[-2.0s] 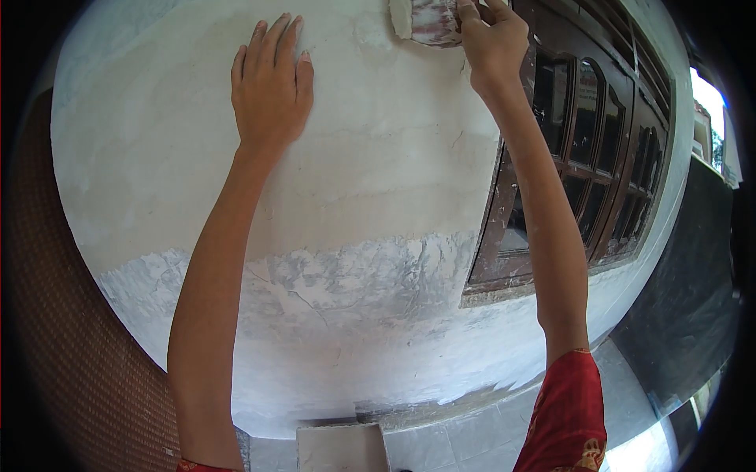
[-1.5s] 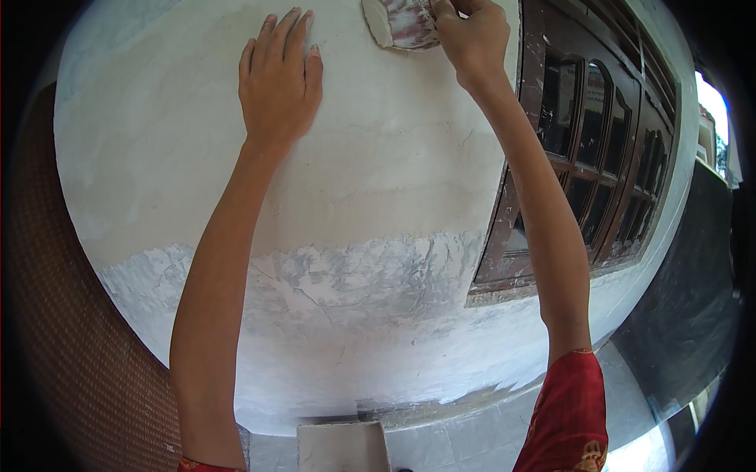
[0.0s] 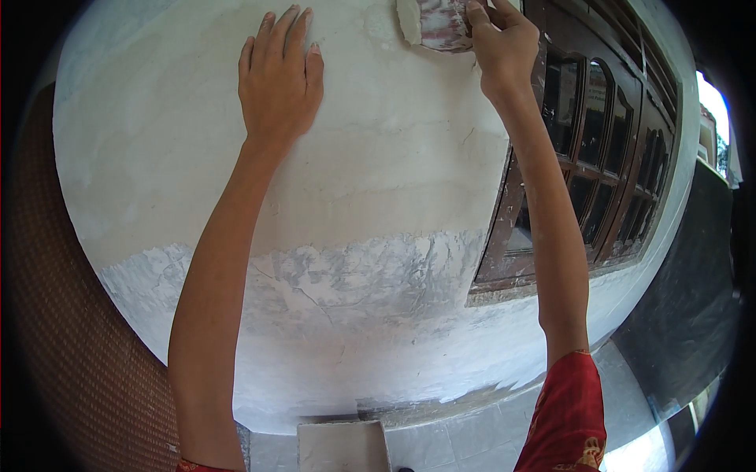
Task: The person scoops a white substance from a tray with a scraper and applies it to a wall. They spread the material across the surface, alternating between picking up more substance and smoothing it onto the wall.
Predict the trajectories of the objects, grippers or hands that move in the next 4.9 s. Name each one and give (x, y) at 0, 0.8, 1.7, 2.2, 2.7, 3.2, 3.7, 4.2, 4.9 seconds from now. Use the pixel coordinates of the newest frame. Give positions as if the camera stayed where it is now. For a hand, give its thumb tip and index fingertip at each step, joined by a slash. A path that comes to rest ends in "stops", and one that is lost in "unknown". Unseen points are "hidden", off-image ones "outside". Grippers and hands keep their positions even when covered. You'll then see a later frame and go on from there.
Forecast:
dark red plastic scraper: (439, 20) (434, 13) (405, 25) (427, 28) (469, 27) (454, 24) (414, 23) (437, 33) (413, 37)
left hand: (311, 47)/(311, 12) (310, 47)/(311, 11) (305, 53)/(299, 15) (305, 52)/(299, 15) (305, 50)/(300, 14) (305, 51)/(300, 15) (304, 51)/(300, 15) (308, 50)/(300, 15) (232, 107)/(211, 60)
right hand: (471, 8)/outside outside (448, 4)/outside (462, 5)/outside (488, 12)/outside (478, 5)/outside outside (474, 20)/(483, 3) (449, 22)/(464, 6)

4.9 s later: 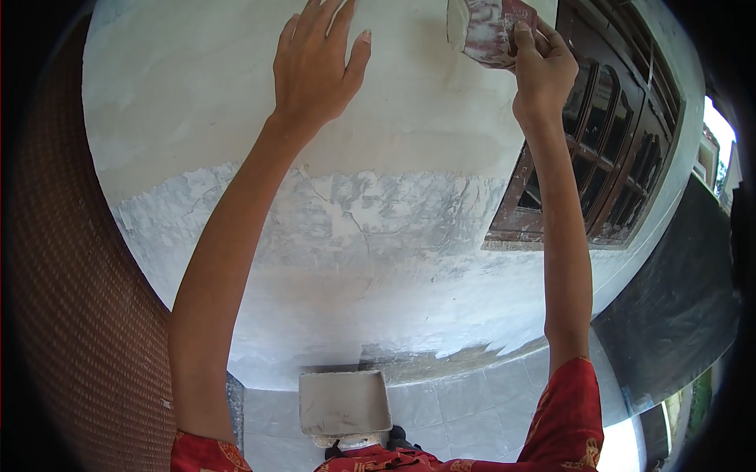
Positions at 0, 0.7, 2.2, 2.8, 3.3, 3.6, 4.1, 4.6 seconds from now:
dark red plastic scraper: (490, 29) (498, 144) (348, 404) (339, 419) (337, 423) (337, 424) (341, 422) (347, 411)
left hand: (358, 39)/outside (280, 172)/(266, 107) (296, 417)/(287, 403) (320, 431)/(298, 420) (327, 434)/(298, 421) (327, 433)/(298, 421) (327, 434)/(300, 421) (318, 433)/(292, 418)
right hand: (520, 28)/(528, 18) (533, 145)/(534, 126) (353, 403)/(360, 396) (345, 416)/(341, 412) (343, 421)/(338, 418) (343, 422)/(337, 418) (343, 416)/(336, 411) (349, 405)/(348, 401)

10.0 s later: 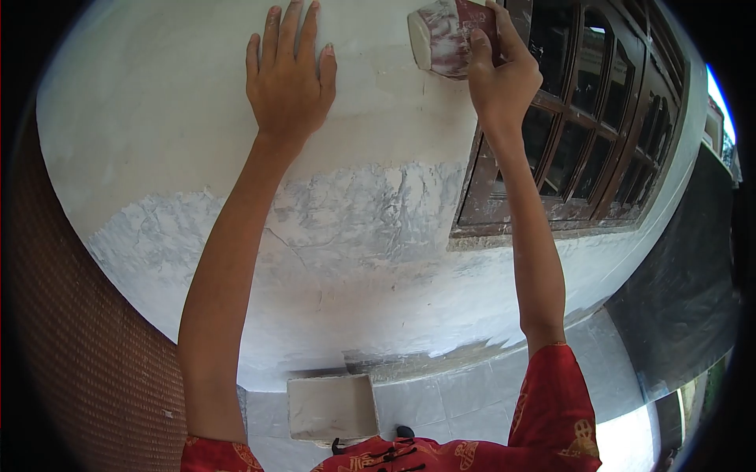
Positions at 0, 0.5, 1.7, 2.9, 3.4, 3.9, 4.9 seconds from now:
dark red plastic scraper: (451, 38) (494, 66) (464, 72) (411, 75) (457, 79) (492, 77) (435, 63)
right hand: (479, 33)/(492, 4) (505, 66)/(522, 37) (480, 71)/(494, 40) (447, 73)/(454, 40) (477, 79)/(489, 49) (506, 78)/(519, 52) (476, 62)/(486, 32)

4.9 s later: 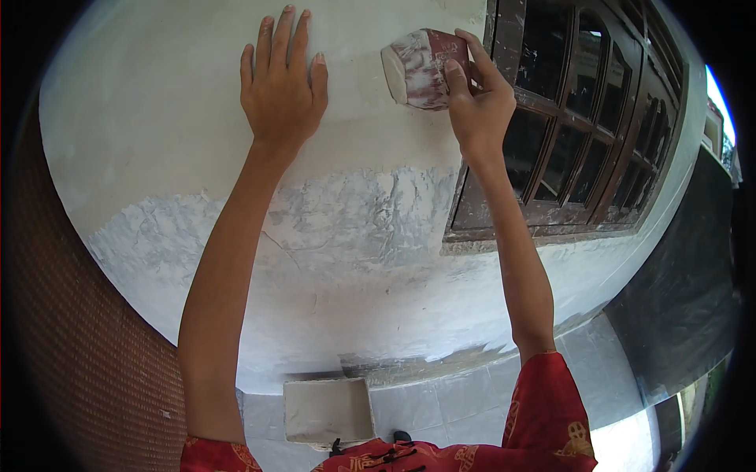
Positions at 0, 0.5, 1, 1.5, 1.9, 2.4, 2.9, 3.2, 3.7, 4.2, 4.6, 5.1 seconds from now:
dark red plastic scraper: (425, 68) (474, 84) (477, 84) (425, 76) (402, 73) (403, 81) (456, 88) (490, 73) (418, 40) (433, 148) (369, 366) (224, 385)
left hand: (316, 56)/(312, 15) (319, 55)/(313, 14) (314, 59)/(301, 15) (314, 60)/(301, 15) (315, 59)/(302, 14) (314, 61)/(302, 15) (313, 60)/(301, 15) (310, 61)/(293, 13) (214, 103)/(183, 54) (97, 216)/(60, 157) (97, 329)/(55, 276) (122, 341)/(97, 305)
right hand: (465, 66)/(476, 36) (489, 85)/(503, 56) (491, 88)/(505, 60) (465, 79)/(479, 47) (438, 69)/(449, 36) (433, 80)/(443, 49) (475, 89)/(488, 62) (517, 76)/(532, 53) (455, 33)/(479, 6) (527, 165)/(545, 94) (440, 415)/(476, 322) (223, 412)/(244, 377)

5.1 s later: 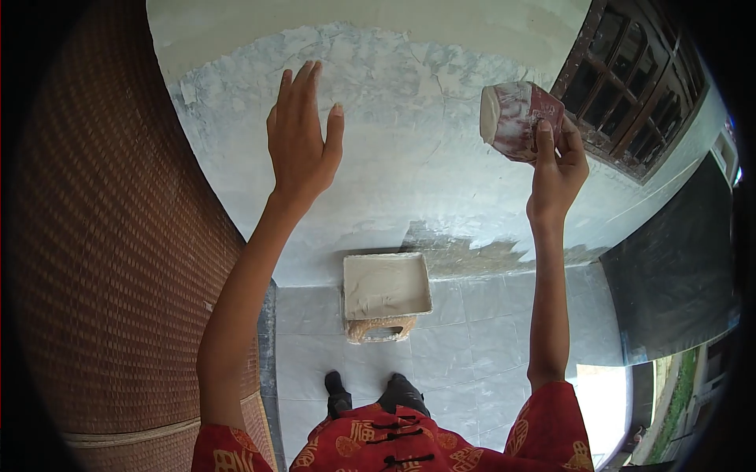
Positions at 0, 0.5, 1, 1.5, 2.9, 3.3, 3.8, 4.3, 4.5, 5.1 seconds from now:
dark red plastic scraper: (521, 119) (428, 222) (392, 287) (388, 293) (383, 306) (387, 302) (390, 259) (423, 150) (446, 101) (499, 66)
left hand: (336, 109)/(317, 67) (338, 227)/(325, 205) (351, 299)/(336, 288) (368, 315)/(341, 304) unknown
right hand: (544, 122)/(544, 110) (437, 220)/(442, 214) (399, 284)/(399, 278) (392, 293)/(389, 288) (387, 304)/(383, 300) (391, 296)/(385, 291) (398, 252)/(396, 248) (441, 148)/(433, 144) (470, 103)/(458, 99) (522, 71)/(512, 64)

